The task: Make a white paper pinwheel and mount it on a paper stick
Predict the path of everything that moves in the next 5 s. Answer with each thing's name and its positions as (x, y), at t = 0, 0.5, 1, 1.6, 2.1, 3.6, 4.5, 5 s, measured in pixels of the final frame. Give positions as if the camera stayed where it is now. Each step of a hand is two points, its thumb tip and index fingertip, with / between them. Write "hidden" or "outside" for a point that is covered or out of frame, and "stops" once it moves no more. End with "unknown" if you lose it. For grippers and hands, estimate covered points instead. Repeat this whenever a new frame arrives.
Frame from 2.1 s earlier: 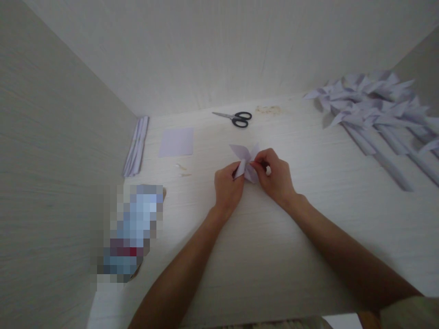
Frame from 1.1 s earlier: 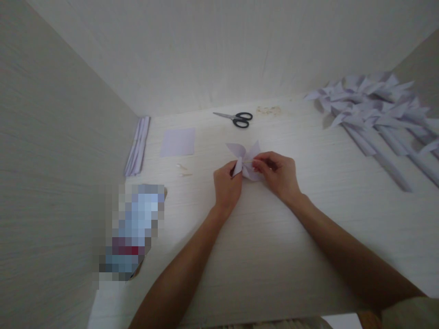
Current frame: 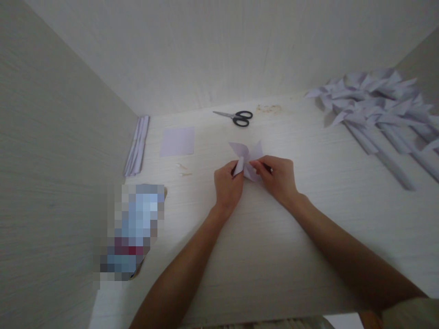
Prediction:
white paper pinwheel head: (246, 161) (245, 161) (245, 161) (245, 161) (245, 160) (250, 165) (253, 168) (253, 168)
left hand: (242, 167)/(249, 165) (244, 167)/(249, 167) (242, 167)/(249, 167) (244, 167)/(249, 168) (242, 167)/(248, 167) (247, 167)/(250, 173) stops
right hand: (251, 162)/(255, 172) (252, 159)/(253, 167) (251, 162)/(254, 172) (252, 159)/(253, 165) (252, 160)/(254, 172) (255, 155)/(254, 160) (258, 151)/(259, 160) (258, 150)/(259, 160)

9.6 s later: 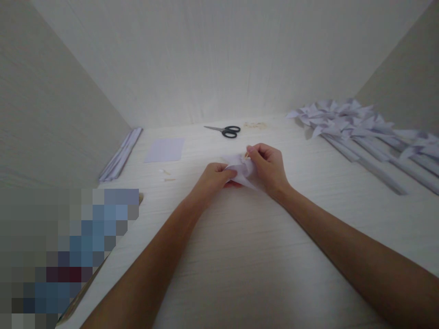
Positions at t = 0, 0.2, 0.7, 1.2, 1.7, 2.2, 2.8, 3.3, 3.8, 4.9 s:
white paper pinwheel head: (242, 169) (243, 169) (242, 169) (242, 168) (238, 163) (229, 155) stops
left hand: (238, 174)/(242, 178) (238, 173)/(241, 179) (240, 172)/(241, 178) (240, 172)/(241, 178) (234, 167)/(236, 171) (232, 161)/(234, 166) (225, 160)/(229, 168) (223, 160)/(229, 165) (223, 161)/(229, 165) (223, 161)/(229, 169)
right hand: (248, 147)/(247, 159) (249, 146)/(248, 158) (249, 147)/(247, 158) (249, 148)/(248, 159) (252, 147)/(255, 151) (238, 163)/(248, 166) (237, 164)/(247, 162) stops

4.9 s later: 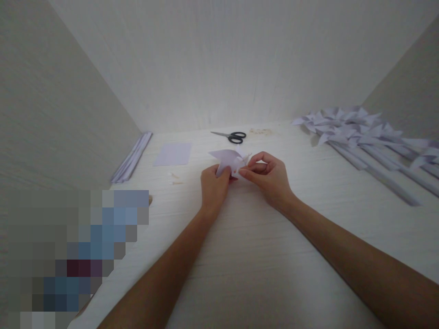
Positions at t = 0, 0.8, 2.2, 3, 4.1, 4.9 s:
white paper pinwheel head: (233, 162) (234, 161) (245, 159) (244, 161) (227, 154) (236, 155)
left hand: (230, 166)/(235, 174) (232, 167)/(237, 174) (232, 157)/(247, 168) (236, 162)/(239, 175) (214, 150)/(226, 164) (223, 152)/(235, 172)
right hand: (241, 171)/(250, 166) (242, 171)/(251, 167) (252, 159)/(260, 158) (242, 168)/(248, 157) (241, 173)/(245, 161) (243, 161)/(244, 171)

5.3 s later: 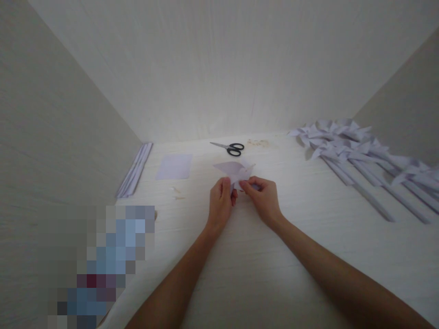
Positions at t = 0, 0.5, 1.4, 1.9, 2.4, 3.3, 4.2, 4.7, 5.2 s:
left hand: (228, 176)/(235, 192) (229, 178)/(232, 193) (228, 180)/(231, 194) (229, 181)/(232, 194) (233, 181)/(232, 195) (234, 184)/(237, 185) (224, 182)/(227, 181) (224, 182)/(227, 182) (227, 184)/(230, 185)
right hand: (241, 182)/(242, 189) (240, 183)/(241, 191) (238, 186)/(239, 195) (238, 185)/(239, 194) (239, 184)/(252, 188) (241, 183)/(258, 187) (253, 177)/(248, 169) (242, 184)/(239, 184) (242, 184)/(240, 186)

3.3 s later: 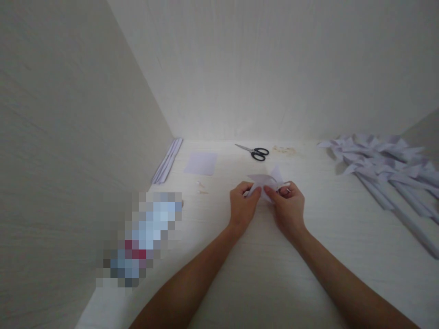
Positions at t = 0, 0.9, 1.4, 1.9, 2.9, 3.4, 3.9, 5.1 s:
left hand: (259, 188)/(262, 189) (249, 184)/(251, 184) (249, 184)/(251, 185) (253, 186)/(255, 187) (253, 187)/(256, 189) stops
right hand: (266, 187)/(283, 194) (279, 183)/(275, 175) (268, 189)/(265, 188) (268, 189)/(266, 190) (265, 188)/(266, 192) (265, 190)/(264, 194) (266, 190)/(265, 195) (264, 187)/(266, 199)

